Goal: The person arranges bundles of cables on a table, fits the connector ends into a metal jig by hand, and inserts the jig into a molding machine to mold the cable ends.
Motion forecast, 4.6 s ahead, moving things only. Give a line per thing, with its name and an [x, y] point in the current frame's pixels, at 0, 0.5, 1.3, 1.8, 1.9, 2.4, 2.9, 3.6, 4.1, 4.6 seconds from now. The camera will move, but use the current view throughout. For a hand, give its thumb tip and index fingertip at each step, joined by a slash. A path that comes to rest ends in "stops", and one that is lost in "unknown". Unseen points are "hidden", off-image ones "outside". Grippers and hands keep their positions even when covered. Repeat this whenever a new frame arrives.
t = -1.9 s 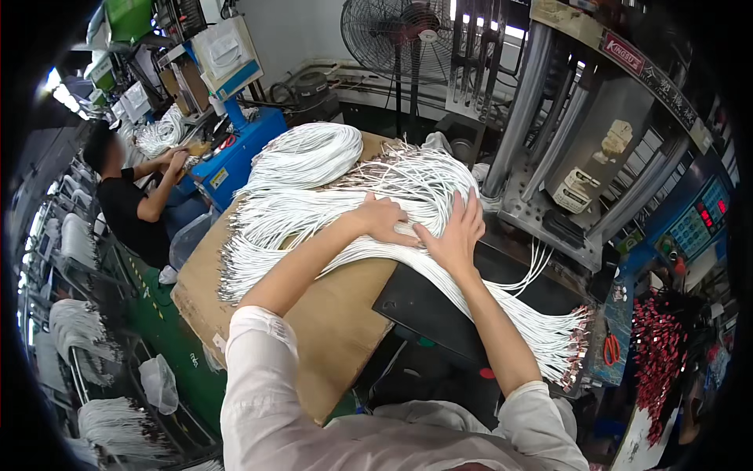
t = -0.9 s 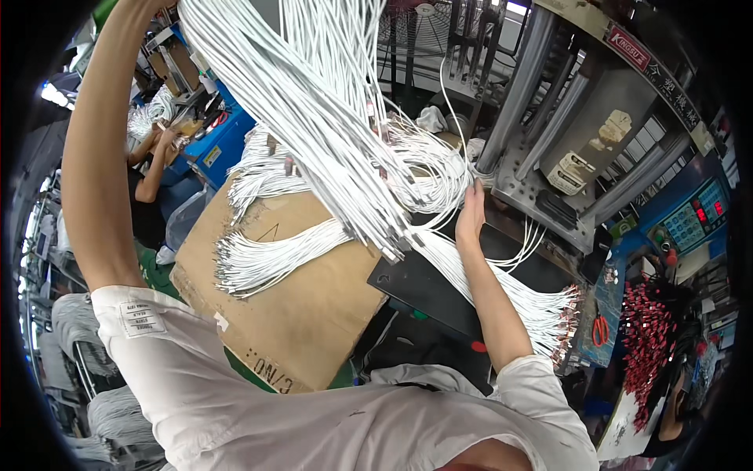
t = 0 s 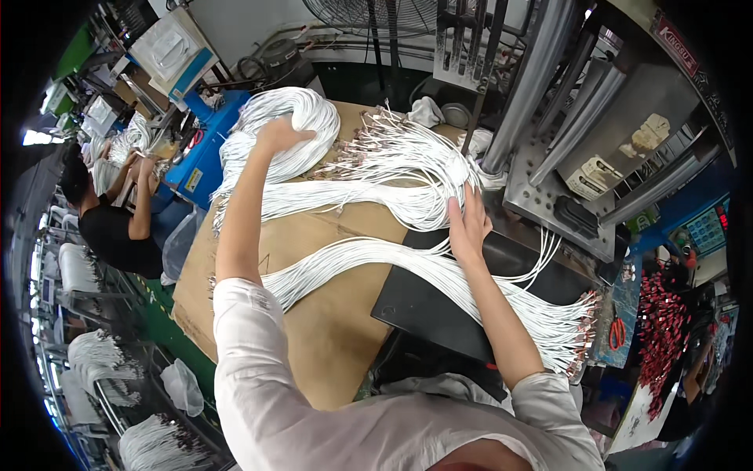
thick bundle of white cables: [400, 194] [401, 199] [207, 100] [136, 74] [171, 69] [291, 128] stops
white rag: [476, 147] [476, 147] [476, 147] [476, 147] [476, 147] [476, 147] [473, 170] [485, 164] [491, 177] [491, 180]
left hand: [314, 138]/[291, 123] [392, 222]/[395, 187] unknown
right hand: [446, 202]/[468, 183] [429, 215]/[471, 183] [452, 218]/[444, 203] [439, 219]/[438, 209] [439, 220]/[438, 209] [430, 239]/[413, 221] [475, 279]/[479, 264] [503, 308]/[511, 290] stops

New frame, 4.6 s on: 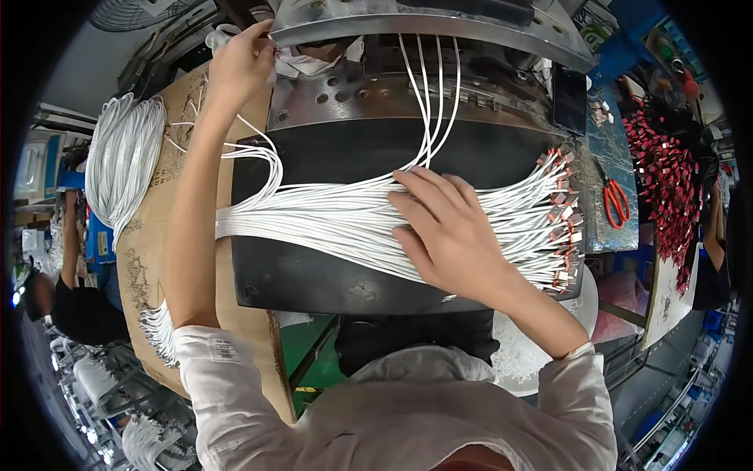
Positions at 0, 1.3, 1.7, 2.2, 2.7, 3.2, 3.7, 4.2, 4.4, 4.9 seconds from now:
long bundle of white cables with copper plugs: [335, 221] [335, 221] [335, 221] [335, 221] [335, 221] [371, 223] [412, 242] stops
white rag: [300, 59] [277, 47] [283, 36] [288, 51] [301, 59] stops
bunch of four white cables: [428, 141] [428, 141] [428, 141] [428, 141] [428, 141] [330, 89] [328, 103] stops
bunch of four white cables: hidden hidden hidden hidden hidden hidden [422, 113] [452, 141] [463, 96] [463, 230]
left hand: [273, 49]/[276, 23] [246, 53]/[248, 40] [267, 43]/[281, 26] [282, 63]/[273, 66] [274, 108]/[260, 106] [365, 115]/[358, 104] [369, 123]/[363, 115] [396, 151]/[400, 143] [345, 99]/[359, 104] [529, 161]/[528, 168]
right hand: [408, 233]/[399, 201] [276, 78]/[274, 35] [264, 67]/[277, 34] [307, 104]/[306, 76] [459, 298]/[431, 201] [530, 278]/[540, 202] [505, 186]/[506, 170] [506, 215]/[498, 192] [522, 162]/[533, 172] [517, 99]/[490, 111]

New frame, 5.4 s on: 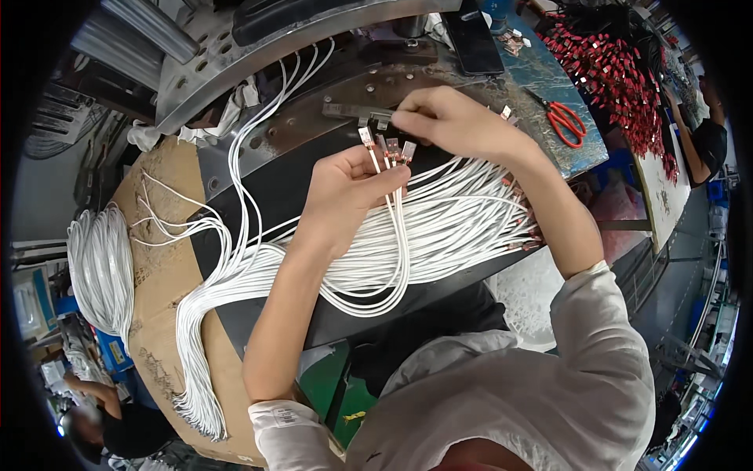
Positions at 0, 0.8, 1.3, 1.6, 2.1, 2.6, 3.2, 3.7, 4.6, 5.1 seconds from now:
bunch of four white cables: [237, 159] [237, 159] [237, 159] [237, 159] [237, 159] [237, 159] [249, 144] [187, 209] [187, 199] [187, 199]
bunch of four white cables: [398, 235] [408, 237] [413, 237] [415, 236] [424, 239] [437, 208] [438, 192] [438, 192] [359, 131] [354, 140]
metal jig bar: [371, 114] [375, 109] [376, 115] [380, 113] [390, 112] [387, 128] [392, 127] [392, 127] [337, 38] hidden
metal jig bar: hidden hidden hidden hidden hidden hidden hidden [361, 96] [392, 85] [392, 85]
left hand: [405, 169]/[404, 157] [412, 165]/[409, 160] [406, 159]/[402, 170] [407, 160]/[400, 171] [409, 172]/[408, 169] [375, 165]/[363, 164] [334, 80]/[328, 73] [179, 191]/[162, 177] [398, 104]/[375, 106] [351, 78]/[332, 87]
right hand: [404, 124]/[409, 119] [407, 113]/[399, 123] [413, 119]/[407, 127] [415, 119]/[410, 126] [417, 140]/[410, 118] [415, 135]/[399, 116] [361, 26]/[359, 15] [382, 77]/[379, 66] [366, 29]/[357, 13] [361, 17]/[351, 10]

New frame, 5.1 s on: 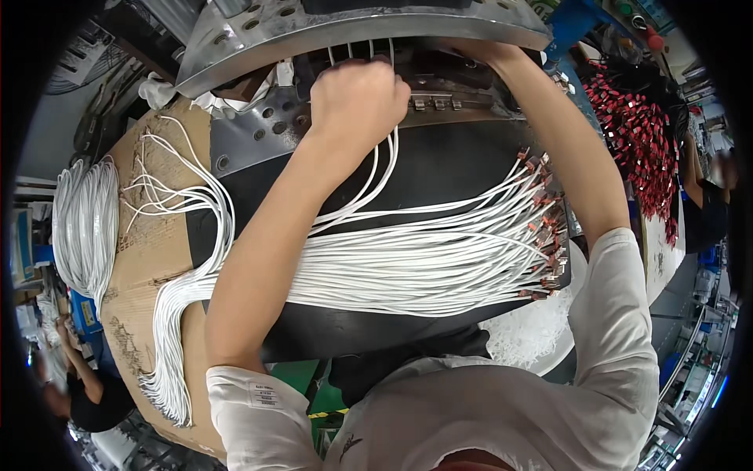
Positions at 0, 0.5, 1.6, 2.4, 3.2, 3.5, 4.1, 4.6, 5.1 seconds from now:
bunch of four white cables: [382, 147] [386, 152] [386, 152] [386, 152] [264, 138] [265, 154] stops
bunch of four white cables: hidden hidden hidden hidden hidden hidden hidden [402, 209] [417, 140]
left hand: [397, 82]/[374, 86] [367, 451]/[395, 396] [374, 372]/[376, 364] [405, 417]/[405, 384] [296, 132]/[297, 124] [381, 234]/[360, 204] [394, 242]/[375, 202] [389, 223]/[380, 210] [343, 168]/[335, 154]
right hand: [418, 20]/[408, 10] [524, 406]/[482, 401] [516, 426]/[510, 403] unknown

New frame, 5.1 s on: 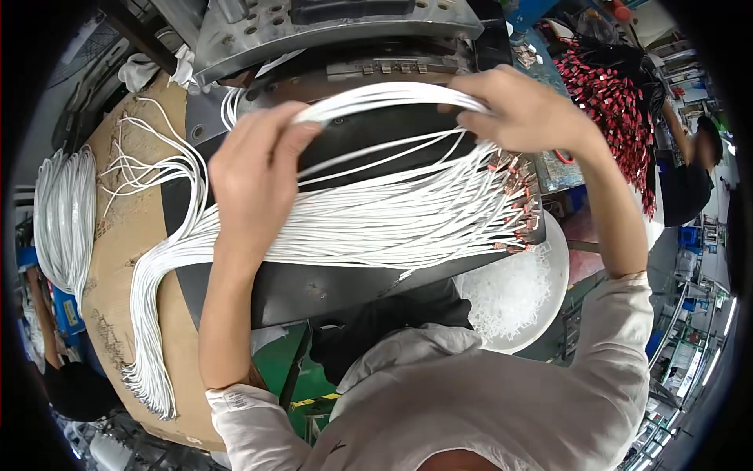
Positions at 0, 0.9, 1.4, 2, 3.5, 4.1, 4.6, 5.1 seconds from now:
bunch of four white cables: [231, 108] [231, 108] [231, 108] [231, 108] [231, 108] [231, 108] [249, 102] [158, 142]
bunch of four white cables: [382, 94] [465, 155] [367, 229] [384, 226] [414, 222] [416, 210] [416, 199] [416, 199]
metal jig bar: [382, 66] [382, 66] [382, 66] [393, 70] [406, 94] [396, 108] [410, 111] [410, 111]
left hand: [311, 121]/[304, 107] [416, 164]/[404, 180] [405, 132]/[414, 133] [405, 147]/[405, 145] [407, 143]/[409, 139] [372, 142]/[364, 141] [328, 58]/[336, 36] [96, 152]/[105, 150]
right hand: [460, 121]/[450, 106] [548, 139]/[531, 136] [403, 76]/[412, 48] [420, 79]/[409, 99] [420, 130]/[414, 108] [414, 135]/[405, 113] outside [444, 80]/[446, 73]

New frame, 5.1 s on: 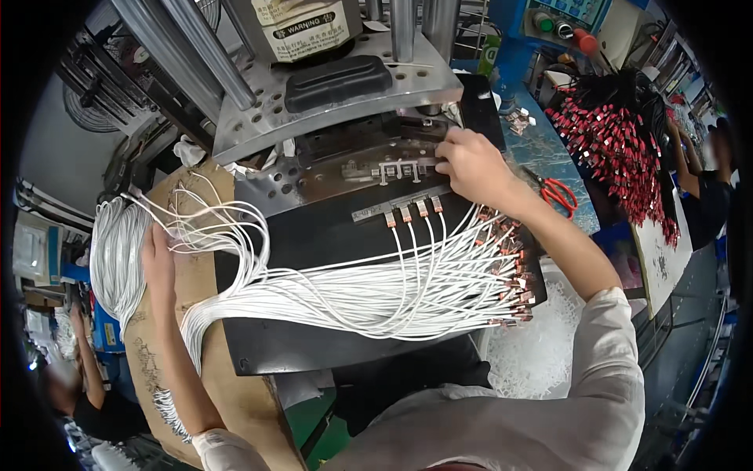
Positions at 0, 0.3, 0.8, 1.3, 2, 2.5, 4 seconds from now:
bunch of four white cables: [419, 273] [419, 273] [401, 272] [367, 213] [369, 203] [377, 208] [372, 202]
metal jig bar: [402, 203] [402, 203] [383, 209] hidden hidden hidden hidden
left hand: [162, 217]/[169, 216] [301, 275]/[287, 250] [435, 294]/[414, 263] [382, 157]/[364, 162] [356, 141]/[338, 121] [298, 148]/[294, 120] [318, 142]/[327, 106]
right hand: [443, 164]/[444, 157] [438, 194]/[442, 191] [435, 204]/[422, 189] [390, 81]/[391, 74] [372, 135]/[362, 131] [325, 145]/[342, 139] [415, 430]/[396, 415]

